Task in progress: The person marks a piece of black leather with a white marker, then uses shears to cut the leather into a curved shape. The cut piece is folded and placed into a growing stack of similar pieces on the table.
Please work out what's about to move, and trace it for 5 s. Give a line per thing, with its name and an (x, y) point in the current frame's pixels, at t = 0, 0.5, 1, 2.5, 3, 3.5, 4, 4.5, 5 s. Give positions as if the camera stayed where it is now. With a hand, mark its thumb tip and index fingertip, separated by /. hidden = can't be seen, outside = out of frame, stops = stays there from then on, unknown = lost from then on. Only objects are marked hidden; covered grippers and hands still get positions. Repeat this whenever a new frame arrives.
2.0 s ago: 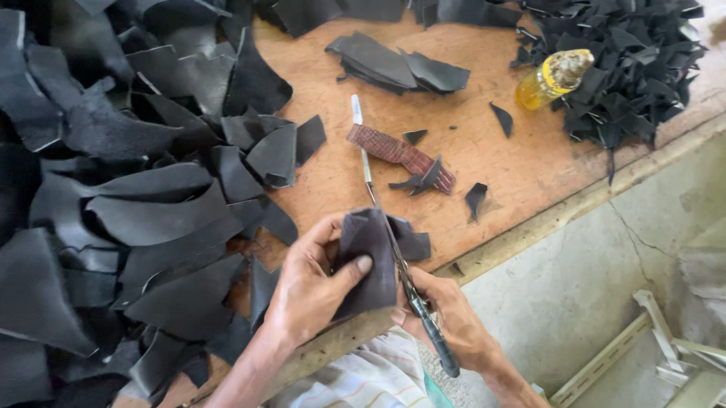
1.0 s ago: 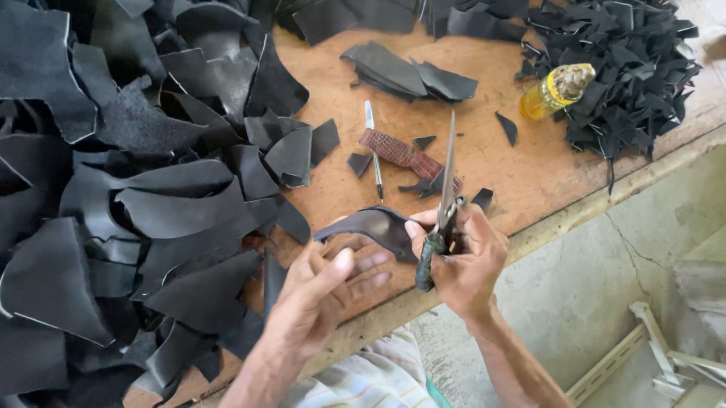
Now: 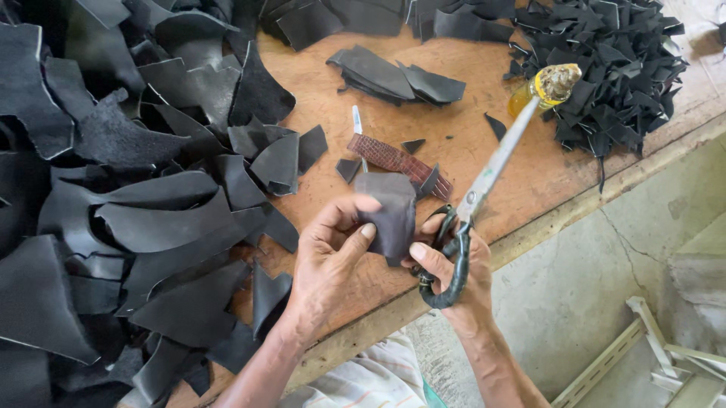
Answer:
large shears with black handles: (466, 212) (452, 214) (472, 199) (423, 293) (426, 272) stops
large black leather piece: (387, 215) (420, 205) (387, 208) (368, 174) (380, 181) (377, 179) (381, 180) stops
left hand: (371, 231)/(365, 200) (401, 232)/(399, 205) (383, 228)/(358, 201) (395, 208)/(379, 171) (394, 211)/(382, 166) (395, 208)/(380, 161) (397, 209)/(384, 160) stops
right hand: (417, 248)/(425, 229) (399, 246)/(416, 228) (422, 239)/(434, 213) (416, 330)/(416, 322) (423, 313)/(413, 302) (414, 300)/(417, 296) (422, 306)/(418, 300) (421, 305)/(426, 309) (415, 304)/(426, 311)

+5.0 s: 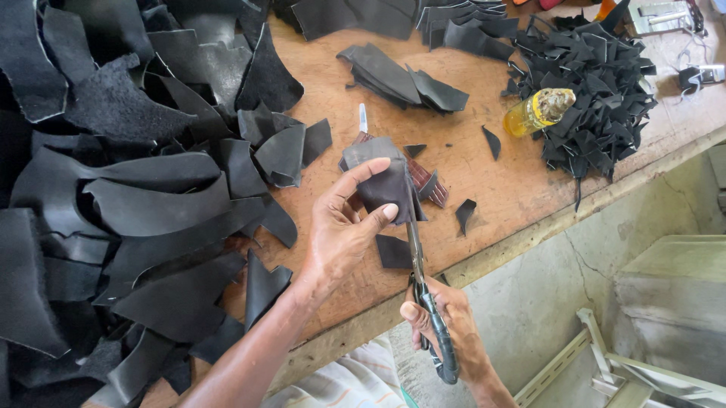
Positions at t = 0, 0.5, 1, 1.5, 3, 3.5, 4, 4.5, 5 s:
large shears with black handles: (419, 275) (419, 276) (416, 279) (420, 272) (424, 279) (421, 272) (422, 272) (425, 270) (429, 262)
large black leather piece: (382, 182) (382, 183) (378, 182) (392, 197) (394, 200) (398, 211) (401, 211) (401, 211) (407, 214)
left hand: (396, 211)/(387, 164) (396, 212)/(388, 166) (390, 199)/(384, 162) (398, 220)/(393, 174) (397, 220)/(390, 175) (404, 224)/(399, 184) (405, 224)/(398, 180) (404, 222)/(398, 179) (411, 226)/(408, 185)
right hand: (405, 307)/(411, 314) (401, 307)/(413, 317) (400, 310)/(413, 324) (414, 300)/(408, 303) (406, 306)/(417, 319) (413, 293)/(402, 295) (415, 289)/(408, 297) (412, 294)/(408, 298) (424, 284)/(412, 287)

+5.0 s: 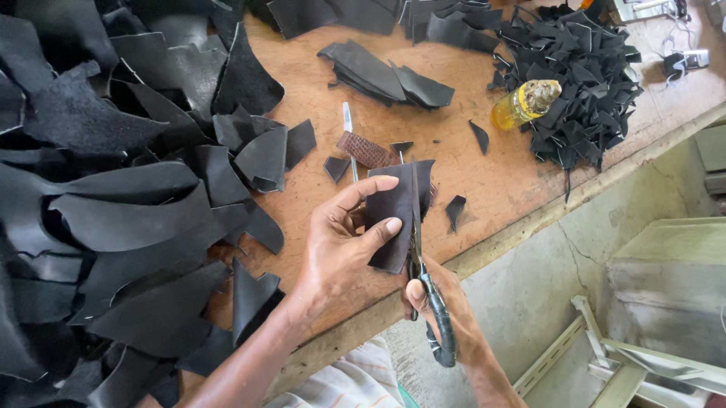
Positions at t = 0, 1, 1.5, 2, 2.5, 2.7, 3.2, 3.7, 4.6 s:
large shears with black handles: (419, 261) (422, 261) (424, 258) (425, 256) (425, 256) (422, 256) (428, 267) stops
large black leather piece: (394, 213) (392, 216) (397, 227) (395, 224) (396, 229) (395, 229) (404, 236) stops
thin black leather offcut strip: (427, 187) (425, 191) (434, 199) (431, 197) (431, 201) (428, 201) (431, 213) (434, 214) (434, 206)
left hand: (399, 226)/(394, 184) (396, 227)/(396, 183) (402, 237)/(404, 195) (401, 235)/(401, 191) (400, 233)/(399, 196) (397, 209)/(390, 190) (398, 212)/(396, 199) (399, 213)/(398, 203) (397, 211)/(403, 197)
right hand: (413, 284)/(403, 286) (416, 287)/(415, 297) (427, 288)/(409, 284) (428, 280)/(418, 289) (427, 283)/(414, 285) (425, 285)/(414, 287) (424, 300)/(391, 269) (424, 302)/(401, 284) (417, 295)/(401, 283)

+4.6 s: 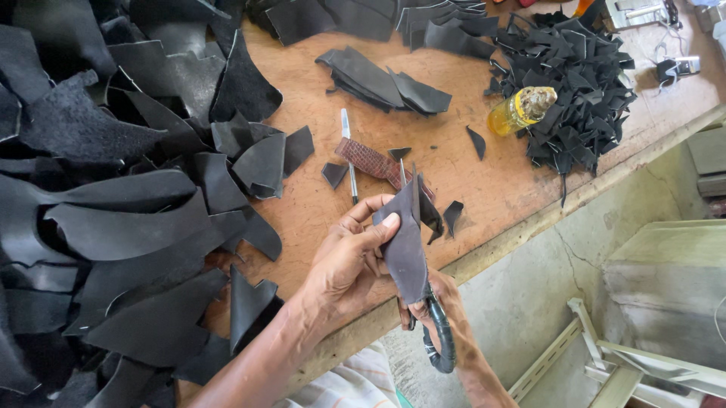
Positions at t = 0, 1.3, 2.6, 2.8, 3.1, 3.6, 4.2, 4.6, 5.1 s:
large shears with black handles: (429, 278) (426, 282) (293, 254) (294, 252) (292, 259) stops
large black leather piece: (404, 240) (397, 247) (267, 265) (254, 262) (297, 267) (361, 256) (362, 259) (365, 250) (350, 230)
small four-sided black leather piece: hidden hidden (385, 260) (385, 260) (387, 262) (433, 210) (410, 192) (398, 179) (349, 164)
thin black leather offcut strip: (431, 213) (426, 210) (288, 188) stops
left hand: (394, 218)/(400, 203) (397, 204)/(402, 206) (251, 234)/(256, 223) (243, 231)/(246, 214) (310, 249)/(308, 223) (378, 239)/(384, 214) (356, 243)/(385, 209) (359, 235)/(381, 201) (338, 192)/(341, 185)
right hand: (413, 302)/(398, 289) (404, 300)/(401, 294) (302, 299)/(319, 273) (317, 304)/(324, 271) (387, 273)/(399, 246) (427, 226)/(437, 195) (412, 207)/(393, 171) (400, 194)/(392, 144) (351, 222)/(365, 189)

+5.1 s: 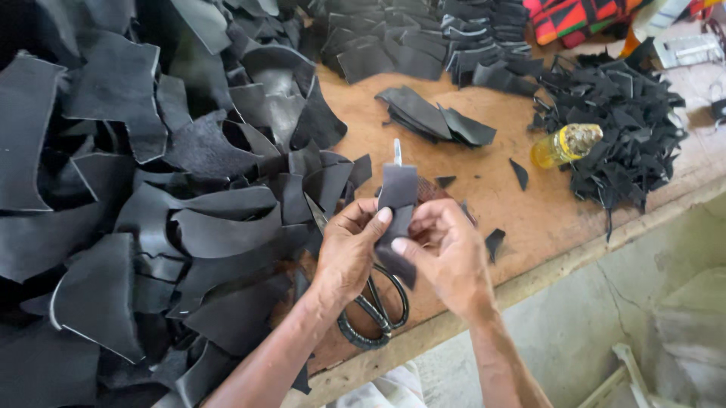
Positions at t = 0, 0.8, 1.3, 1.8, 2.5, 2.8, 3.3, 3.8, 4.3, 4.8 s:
large black leather piece: (397, 252) (433, 244) (429, 240) (430, 241) (430, 246) (429, 246) (430, 243) (429, 243) (435, 239) (446, 237)
small four-sided black leather piece: (398, 190) (380, 201) (381, 205) (382, 207) (382, 211) (381, 213) (382, 213) (381, 212) (368, 205) (372, 210)
left hand: (388, 215)/(390, 209) (394, 224)/(399, 214) (399, 227)/(400, 218) (405, 230)/(404, 224) (401, 229)/(406, 230) (403, 231)/(409, 230) (397, 226)/(407, 228) (400, 227)/(409, 229) (394, 218)/(399, 215) (397, 221)/(404, 218)
right hand: (398, 244)/(413, 214) (430, 234)/(430, 218) (426, 228)/(425, 214) (427, 230)/(425, 214) (427, 228)/(425, 223) (425, 230)/(427, 220) (424, 236)/(426, 217) (424, 234)/(426, 217) (464, 250)/(460, 210) (475, 248)/(471, 221)

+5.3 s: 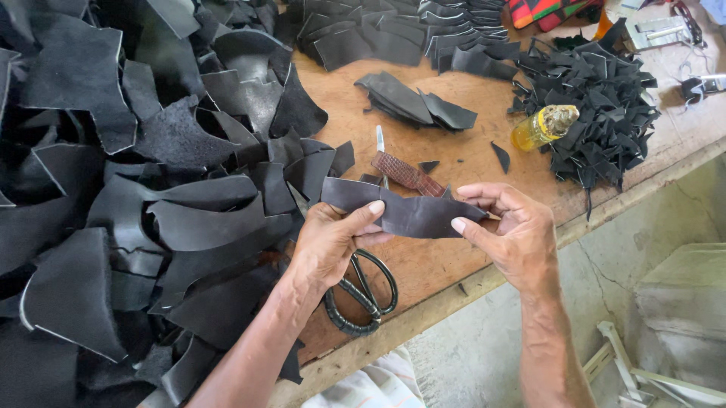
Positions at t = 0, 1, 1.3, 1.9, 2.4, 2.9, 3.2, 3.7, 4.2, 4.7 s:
large black leather piece: (429, 216) (427, 223) (427, 245) (413, 253) (407, 246) (408, 246) (412, 249) (422, 238) (421, 226) (410, 233)
small four-sided black leather piece: (351, 196) (353, 199) (394, 241) (391, 248) (389, 254) (390, 249) (388, 243) (354, 211) (350, 202) (347, 207)
left hand: (377, 205)/(384, 202) (382, 208)/(386, 202) (398, 249)/(400, 238) (395, 255)/(394, 240) (394, 260)/(395, 246) (397, 252)/(396, 240) (397, 246)/(396, 235) (382, 222)/(381, 218) (381, 217)/(379, 208) (377, 220)/(375, 211)
right hand: (457, 224)/(464, 190) (445, 226)/(447, 203) (431, 242)/(435, 226) (426, 270)/(420, 242) (405, 288)/(413, 251) (410, 280)/(415, 244) (411, 274)/(430, 233) (459, 238)/(446, 208) (432, 237)/(445, 194) (409, 242)/(419, 211)

